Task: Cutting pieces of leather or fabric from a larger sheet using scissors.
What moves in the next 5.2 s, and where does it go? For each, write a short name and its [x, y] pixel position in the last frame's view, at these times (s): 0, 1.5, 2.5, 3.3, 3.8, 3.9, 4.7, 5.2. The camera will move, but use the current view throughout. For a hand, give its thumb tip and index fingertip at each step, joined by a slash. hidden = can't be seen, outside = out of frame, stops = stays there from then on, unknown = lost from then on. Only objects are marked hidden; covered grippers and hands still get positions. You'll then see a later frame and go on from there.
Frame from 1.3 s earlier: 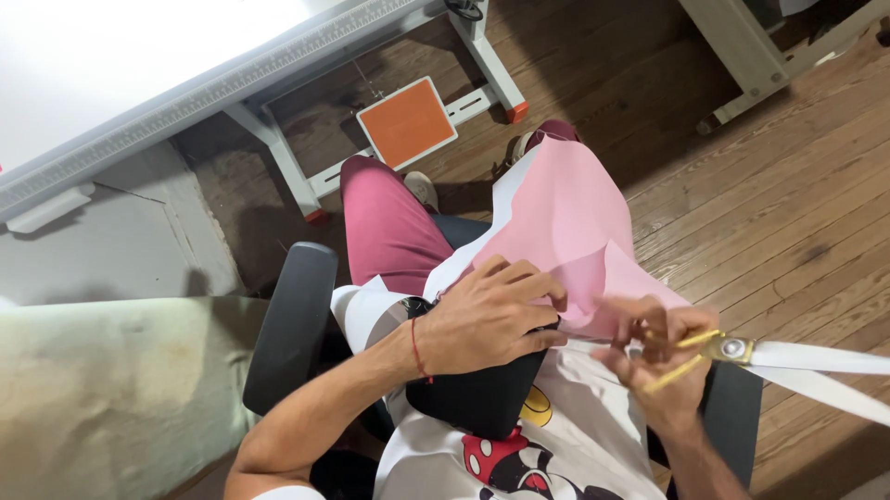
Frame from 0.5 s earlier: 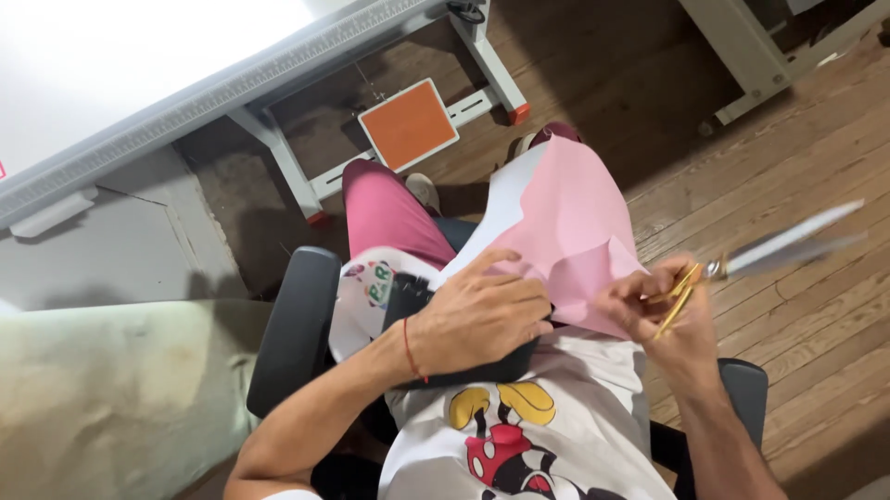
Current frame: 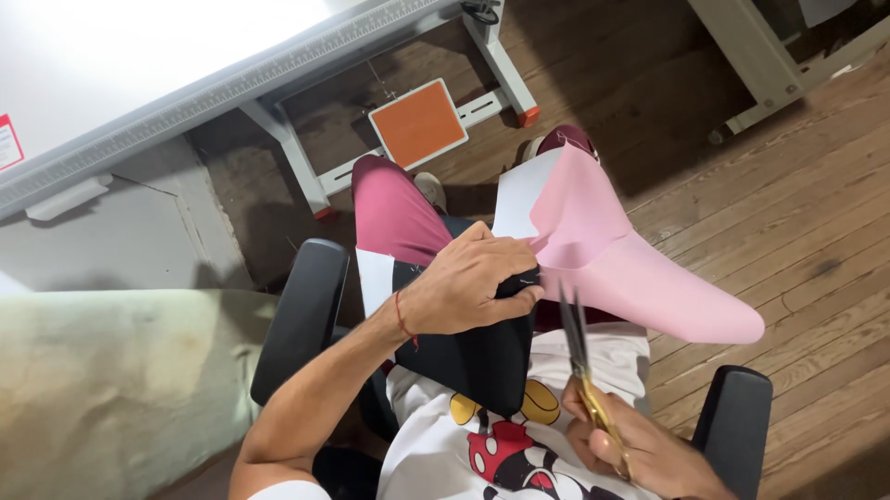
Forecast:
gold-handled scissors: [583, 378] [709, 337] [701, 340] [572, 371] [584, 354] [623, 353] [673, 305] [642, 373]
pink, white and black stitched leather piece: [548, 261] [564, 269] [554, 271] [553, 269] [556, 277] [562, 279] [556, 275] [551, 264]
left hand: [535, 293]/[525, 281] [560, 333]/[551, 320] [550, 310]/[539, 294] [545, 318]/[535, 292] [557, 349]/[552, 332] [555, 341]/[546, 322] [563, 341]/[532, 290] [545, 307]/[536, 284]
right hand: [606, 429]/[568, 424] [599, 376]/[650, 339] [670, 423]/[633, 383] [580, 419]/[571, 416] [577, 405]/[571, 399] [588, 415]/[589, 387] [587, 326]/[612, 309] [653, 428]/[605, 409]

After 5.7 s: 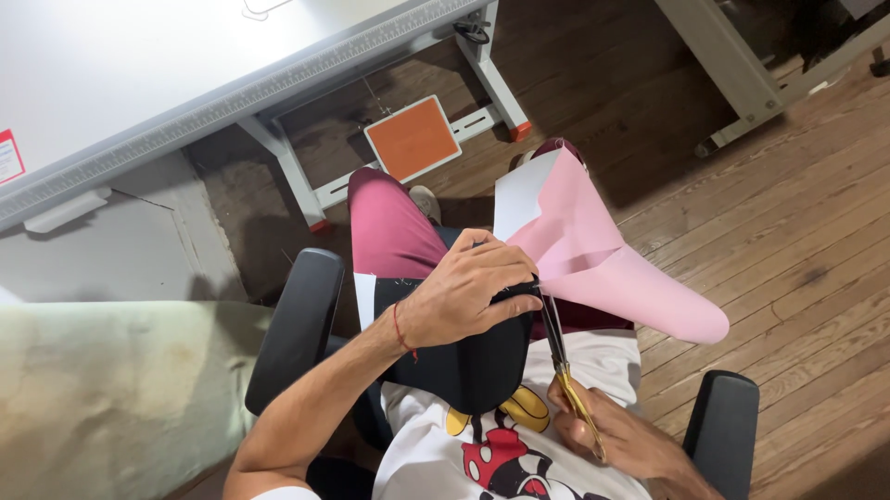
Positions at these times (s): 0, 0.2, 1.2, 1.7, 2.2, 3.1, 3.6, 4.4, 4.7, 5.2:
gold-handled scissors: [562, 371] [560, 359] [689, 306] [607, 359] [562, 365] [556, 358] [577, 344] [663, 332] [658, 314] [551, 358]
left hand: [536, 308]/[531, 290] [542, 328]/[546, 319] [557, 336]/[525, 308] [538, 299]/[537, 286] [538, 302]/[534, 287] [536, 302]/[534, 285] [537, 321]/[534, 312] [519, 311]/[508, 306] [534, 296]/[519, 295] [527, 286]/[527, 278]
right hand: [575, 424]/[558, 416] [566, 410]/[557, 410] [600, 322]/[647, 305] [614, 415]/[586, 405] [573, 416]/[559, 411] [547, 403]/[555, 406] [554, 387]/[563, 388] [588, 312]/[620, 322] [581, 309]/[626, 302] [558, 424]/[537, 397]

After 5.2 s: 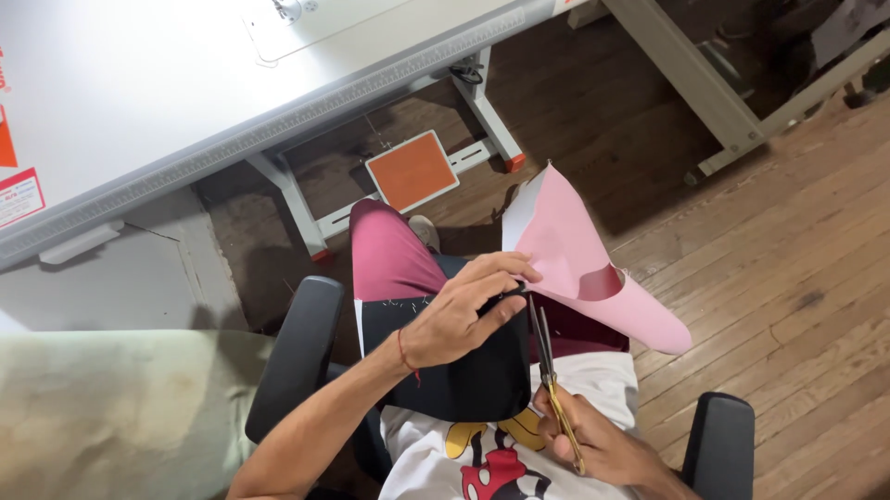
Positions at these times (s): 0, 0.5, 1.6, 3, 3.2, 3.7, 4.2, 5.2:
gold-handled scissors: [548, 378] [541, 379] [643, 400] [560, 392] [559, 393] [553, 386] [590, 395] [660, 251]
pink, white and black stitched leather piece: [548, 281] [549, 285] [560, 311] [542, 295] [542, 296] [542, 299] stops
left hand: [522, 306]/[522, 299] [519, 313]/[513, 314] [549, 364]/[543, 357] [525, 318]/[522, 311] [523, 318]/[522, 312] [526, 321]/[524, 315] [525, 322]/[525, 311] [536, 332]/[533, 323]
right hand: [557, 443]/[536, 418] [542, 431]/[542, 429] [632, 357]/[639, 391] [572, 452]/[552, 429] [571, 454]/[551, 429] [558, 444]/[546, 422] [556, 424]/[579, 440] [552, 316]/[610, 277]

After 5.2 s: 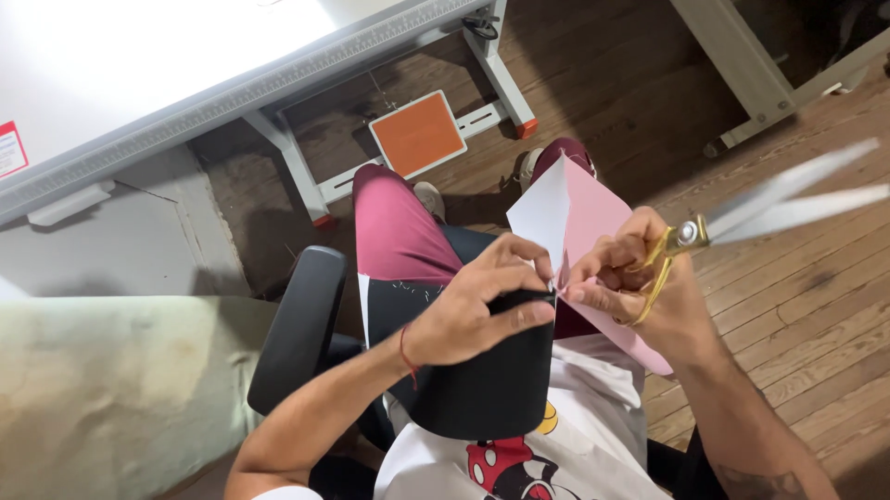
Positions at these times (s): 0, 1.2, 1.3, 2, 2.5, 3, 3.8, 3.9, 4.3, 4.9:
gold-handled scissors: [691, 233] [589, 387] [588, 385] [703, 380] [701, 315] [816, 371] [597, 392] [597, 392] [578, 377] [576, 373]
left hand: [550, 316]/[547, 305] [539, 303]/[545, 305] [540, 302]/[545, 306] [569, 356]/[558, 340] [557, 336]/[539, 313] [553, 318]/[547, 300] [552, 310]/[553, 307] [554, 310]/[554, 308] [557, 313]/[566, 301] [551, 317]/[557, 305]
right hand: [567, 299]/[632, 259] [631, 463]/[584, 440] [622, 457]/[580, 432] [599, 345]/[660, 338] [568, 314]/[624, 291] [678, 381]/[710, 345] [621, 464]/[594, 439] [620, 464]/[593, 443] [565, 431]/[568, 420] [559, 423]/[567, 417]

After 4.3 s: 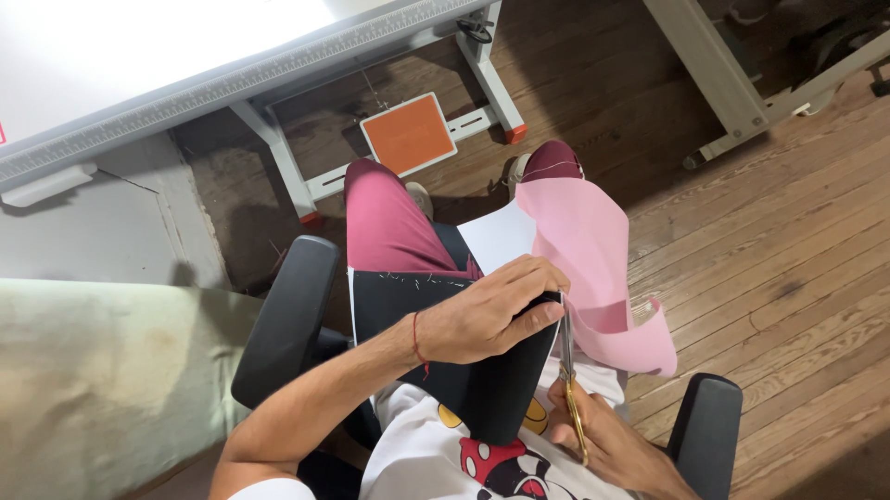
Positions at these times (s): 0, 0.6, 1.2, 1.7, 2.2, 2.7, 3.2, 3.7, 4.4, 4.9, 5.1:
gold-handled scissors: [569, 378] [566, 375] [566, 376] [569, 380] [569, 384] [570, 388] [584, 375] [700, 406] [697, 264] [711, 345] [697, 268]
pink, white and black stitched leather piece: [549, 296] [544, 299] [544, 306] [538, 300] [538, 303] [538, 303] [542, 310] [548, 308] [539, 307] [541, 313] [544, 315]
left hand: [555, 312]/[563, 300] [549, 316]/[553, 304] [547, 320]/[558, 302] [544, 317]/[551, 301] [544, 318]/[552, 302] [545, 319]/[553, 303] [552, 350]/[562, 331] [576, 362]/[562, 342] [563, 345]/[552, 340] [564, 331]/[552, 336] [572, 345]/[549, 346]
right hand: [556, 430]/[557, 421] [548, 424]/[555, 418] [550, 412]/[558, 415] [554, 435]/[554, 419] [551, 435]/[557, 427] [553, 435]/[555, 424] [555, 418]/[560, 412] [591, 368]/[650, 386] [590, 300]/[637, 286] [606, 311]/[657, 310] [568, 304]/[620, 290]

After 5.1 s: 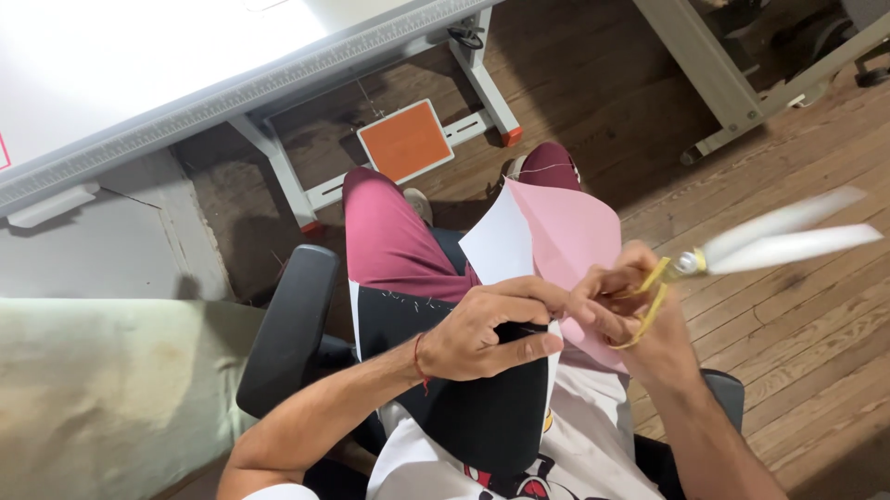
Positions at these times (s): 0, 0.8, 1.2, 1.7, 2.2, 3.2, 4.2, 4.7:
gold-handled scissors: [690, 262] [612, 420] [587, 414] [584, 403] [705, 412] [726, 283] [634, 426] [634, 405]
pink, white and black stitched leather piece: [540, 314] [528, 313] [527, 314] [530, 315] [532, 310] [537, 304] [560, 296] [559, 304]
left hand: [566, 343]/[544, 345] [544, 335]/[545, 334] [546, 338]/[564, 328] [552, 335]/[560, 322] [562, 354]/[554, 346] [560, 322]/[551, 321] [624, 325]/[617, 332] [634, 351]/[635, 344]
right hand: [563, 302]/[615, 287] [620, 486]/[596, 463] [601, 431]/[585, 463] [574, 453]/[567, 448] [575, 440]/[599, 422] [608, 301]/[662, 296] [636, 490]/[608, 461] [615, 454]/[596, 421]

